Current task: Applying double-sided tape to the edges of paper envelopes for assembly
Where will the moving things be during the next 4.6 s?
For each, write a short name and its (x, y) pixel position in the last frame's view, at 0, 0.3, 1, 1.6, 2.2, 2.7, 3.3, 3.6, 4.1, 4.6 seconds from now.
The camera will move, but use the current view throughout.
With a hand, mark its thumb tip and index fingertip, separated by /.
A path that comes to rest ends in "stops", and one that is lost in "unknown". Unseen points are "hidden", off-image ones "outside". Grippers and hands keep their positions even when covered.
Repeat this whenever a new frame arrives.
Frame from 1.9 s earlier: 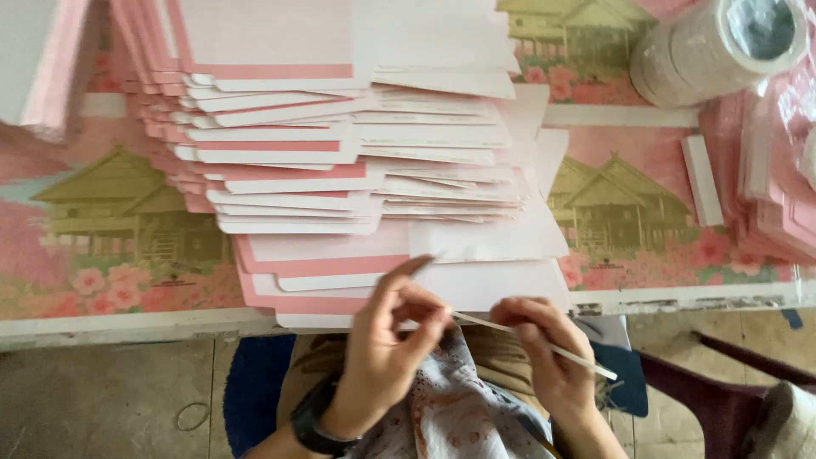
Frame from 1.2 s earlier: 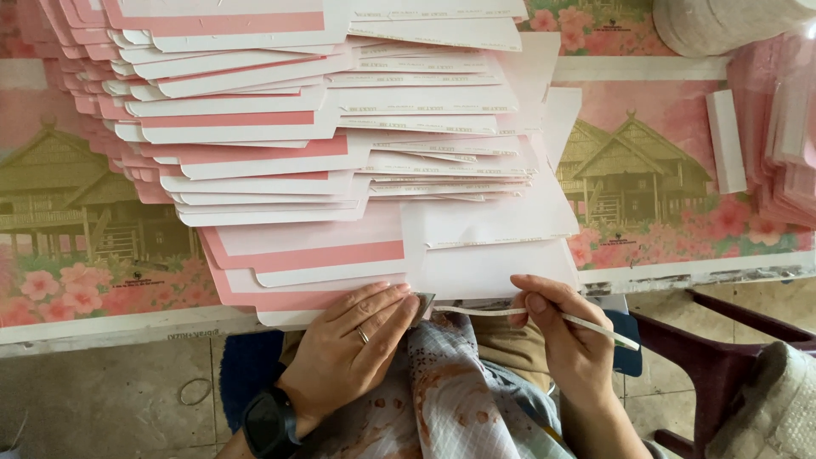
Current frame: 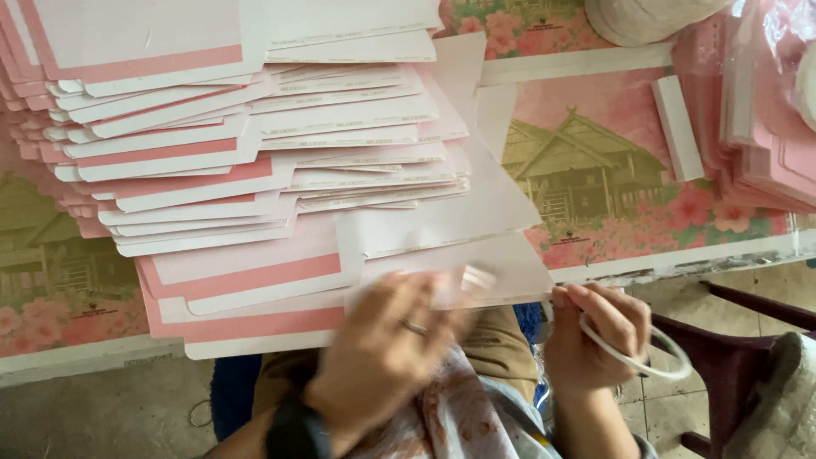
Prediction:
thin, nearly empty tape roll: (635, 347) (607, 324) (544, 349) (586, 330) (623, 343) (569, 352) (528, 332) (588, 318) (600, 323) (587, 376)
small metal cutter blade: (478, 277) (428, 243) (391, 275) (389, 317) (472, 276) (469, 260) (379, 310) (406, 313) (419, 253) (509, 260)
pink and white envelope blank: (363, 296) (363, 260) (342, 279) (342, 279) hidden hidden hidden hidden hidden hidden
pink and white envelope blank: hidden hidden (357, 308) (357, 308) (362, 305) (306, 265) (306, 265) (306, 265) hidden hidden
pink and white envelope blank: hidden hidden hidden hidden hidden (359, 294) (359, 294) (359, 294) (356, 287) (336, 266)
left hand: (433, 312)/(473, 294) (394, 254)/(424, 235) (382, 313)/(387, 280) (373, 336)/(387, 315) (426, 296)/(466, 277) (488, 329)/(469, 263) (355, 336)/(374, 307) (391, 340)/(405, 311) (382, 280)/(406, 253) (490, 324)/(511, 262)
right hand: (561, 289)/(578, 294) (563, 300)/(551, 256) (479, 325)/(472, 304) (530, 284)/(539, 274) (556, 278)/(565, 289) (503, 306)/(509, 304) (464, 301)/(465, 276) (533, 274)/(540, 266) (545, 273)/(544, 273) (517, 334)/(521, 324)

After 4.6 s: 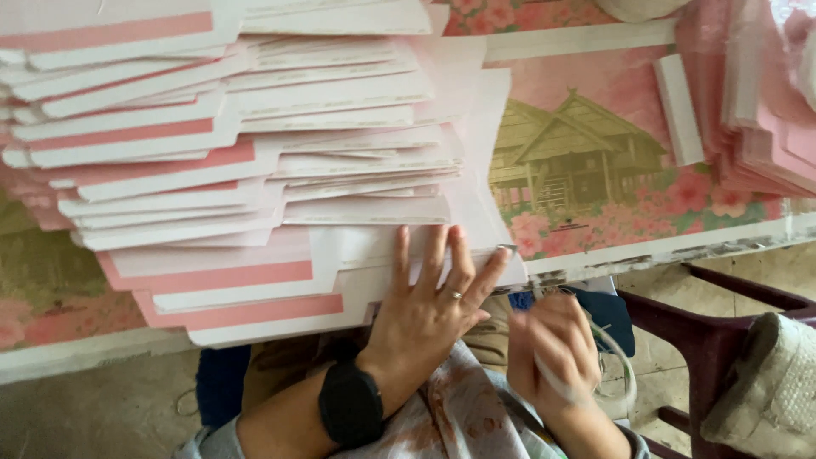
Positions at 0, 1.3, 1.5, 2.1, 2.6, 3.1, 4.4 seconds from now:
thin, nearly empty tape roll: (589, 370) (629, 326) (563, 309) (532, 319) (590, 316) (597, 309) (473, 321)
small metal cutter blade: (506, 250) (440, 258) (356, 204) (381, 269) (386, 304) (543, 275) (369, 304)
pink and white envelope blank: (357, 301) (356, 285) (316, 248) (303, 256) (303, 256) (303, 256) hidden
left hand: (485, 315)/(510, 252) (392, 283)/(432, 260) (314, 237)/(337, 205) (356, 303)/(361, 270) (366, 322)/(380, 300) (498, 307)/(534, 276) (347, 334)/(367, 301)
right hand: (516, 327)/(521, 318) (576, 271)/(585, 267) (513, 274)/(508, 246) (462, 300)/(451, 281) (534, 269)/(542, 251) (528, 268)/(524, 261) (414, 292)/(397, 274)

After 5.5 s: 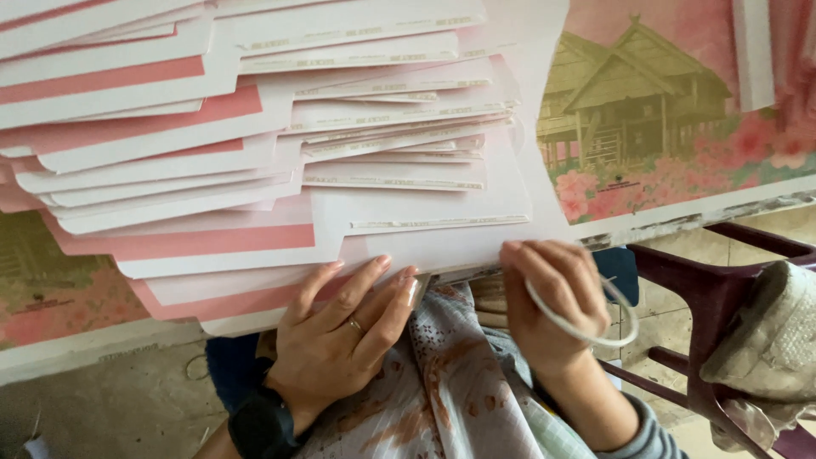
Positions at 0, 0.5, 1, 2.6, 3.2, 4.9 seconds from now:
thin, nearly empty tape roll: (583, 303) (582, 300) (595, 341) hidden hidden hidden
small metal cutter blade: (418, 288) (512, 270) (466, 264) hidden (512, 184) (269, 168)
white double-sided tape roll: hidden hidden hidden outside (557, 188) outside
white double-sided tape roll: hidden hidden hidden outside (505, 188) (369, 206)
left hand: (401, 310)/(413, 289) (471, 323)/(494, 273) (486, 331)/(467, 269) unknown
right hand: (503, 257)/(506, 251) (515, 254)/(504, 249) (537, 409)/(502, 365) outside (529, 260)/(518, 238) (794, 195)/(783, 211)

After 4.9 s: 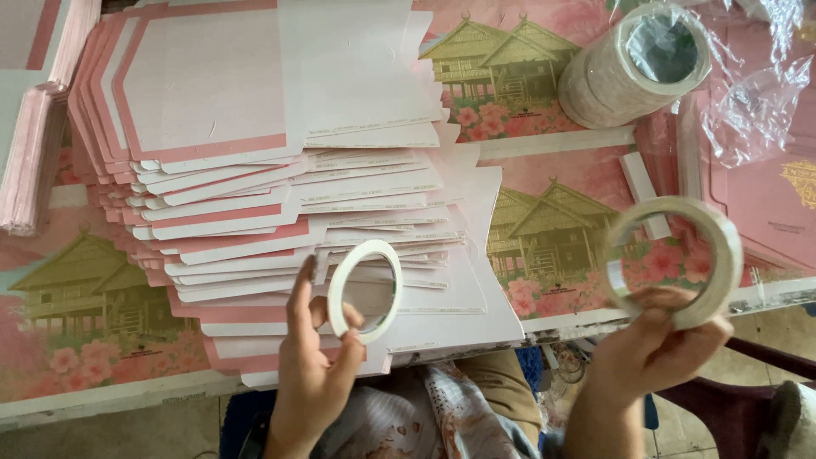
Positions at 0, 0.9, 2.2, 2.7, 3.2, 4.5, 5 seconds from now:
small metal cutter blade: (312, 268) (389, 290) (426, 330) (434, 331) (439, 328) (447, 357) (439, 343)
white double-sided tape roll: (673, 264) (572, 218) stops
white double-sided tape roll: (365, 292) (448, 353) (445, 361) (454, 365) (457, 366) (531, 425) (537, 393)
left hand: (357, 328)/(314, 264) (398, 369)/(393, 291) (398, 380)/(419, 337) (417, 379)/(433, 330) (422, 377)/(445, 326) (449, 391)/(445, 344) (419, 368)/(434, 343)
right hand: (655, 303)/(650, 314) (483, 342)/(462, 329) (486, 357)/(477, 340) (484, 359)/(476, 348) (480, 359)/(469, 345) (476, 384)/(465, 370) (483, 337)/(469, 325)

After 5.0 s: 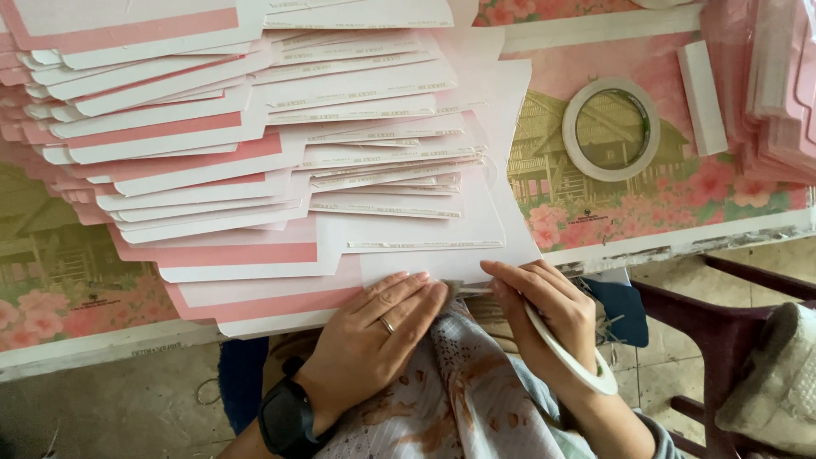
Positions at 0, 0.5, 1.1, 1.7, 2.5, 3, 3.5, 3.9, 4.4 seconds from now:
small metal cutter blade: (449, 291) (467, 291) (553, 269) (367, 196) (379, 293) (398, 292) (574, 270) (405, 204) (520, 234)
white double-sided tape roll: (569, 347) (614, 345) (608, 341) (576, 328) (497, 351) (596, 336) (619, 341) (588, 320) (589, 357)
pink and white envelope blank: (370, 278) (370, 278) (370, 278) (342, 245) (332, 243) (332, 243) hidden hidden hidden
pink and white envelope blank: hidden hidden hidden hidden (367, 277) (367, 277) (367, 277) (354, 236) (354, 243)
left hand: (424, 319)/(444, 292) (434, 310)/(464, 287) (518, 310)/(548, 276) (325, 213)/(357, 191) (370, 316)/(373, 288) (388, 304)/(395, 292) (530, 303)/(566, 275) (366, 234)/(402, 210) (513, 295)/(522, 236)
right hand: (501, 282)/(486, 268) (544, 271)/(541, 259) (557, 269)/(548, 267) (527, 254)/(524, 245) (432, 291)/(432, 294) (545, 265)/(549, 264) (566, 271)/(563, 273) (540, 255)/(543, 242) (548, 286)/(545, 280)

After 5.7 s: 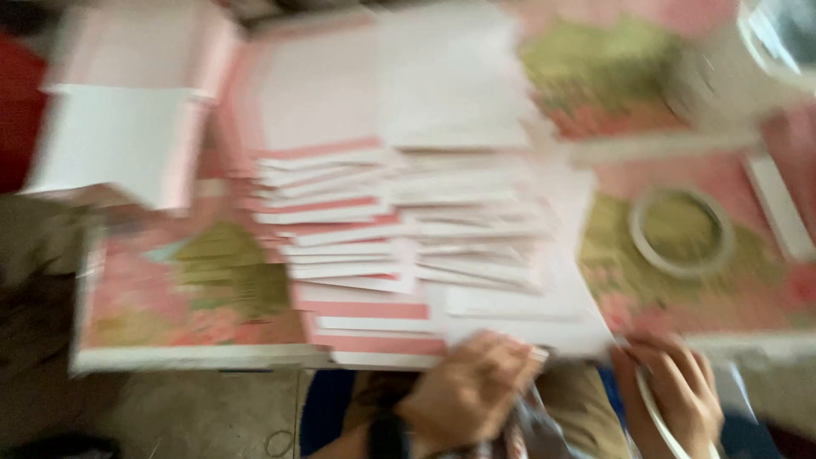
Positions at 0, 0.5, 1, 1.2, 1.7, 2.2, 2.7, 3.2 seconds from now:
small metal cutter blade: (542, 353) (480, 315) (521, 310) (499, 303) (443, 285) (490, 262) (504, 298) (519, 272)
white double-sided tape roll: (660, 418) hidden hidden hidden (742, 412) outside (751, 248) (768, 248)
left hand: (514, 386)/(539, 361) (459, 341)/(477, 311) (499, 338)/(514, 309) (524, 344)/(550, 323) (418, 306)/(437, 278) (446, 265)/(492, 256) (436, 329)/(510, 293) (475, 307)/(510, 267)

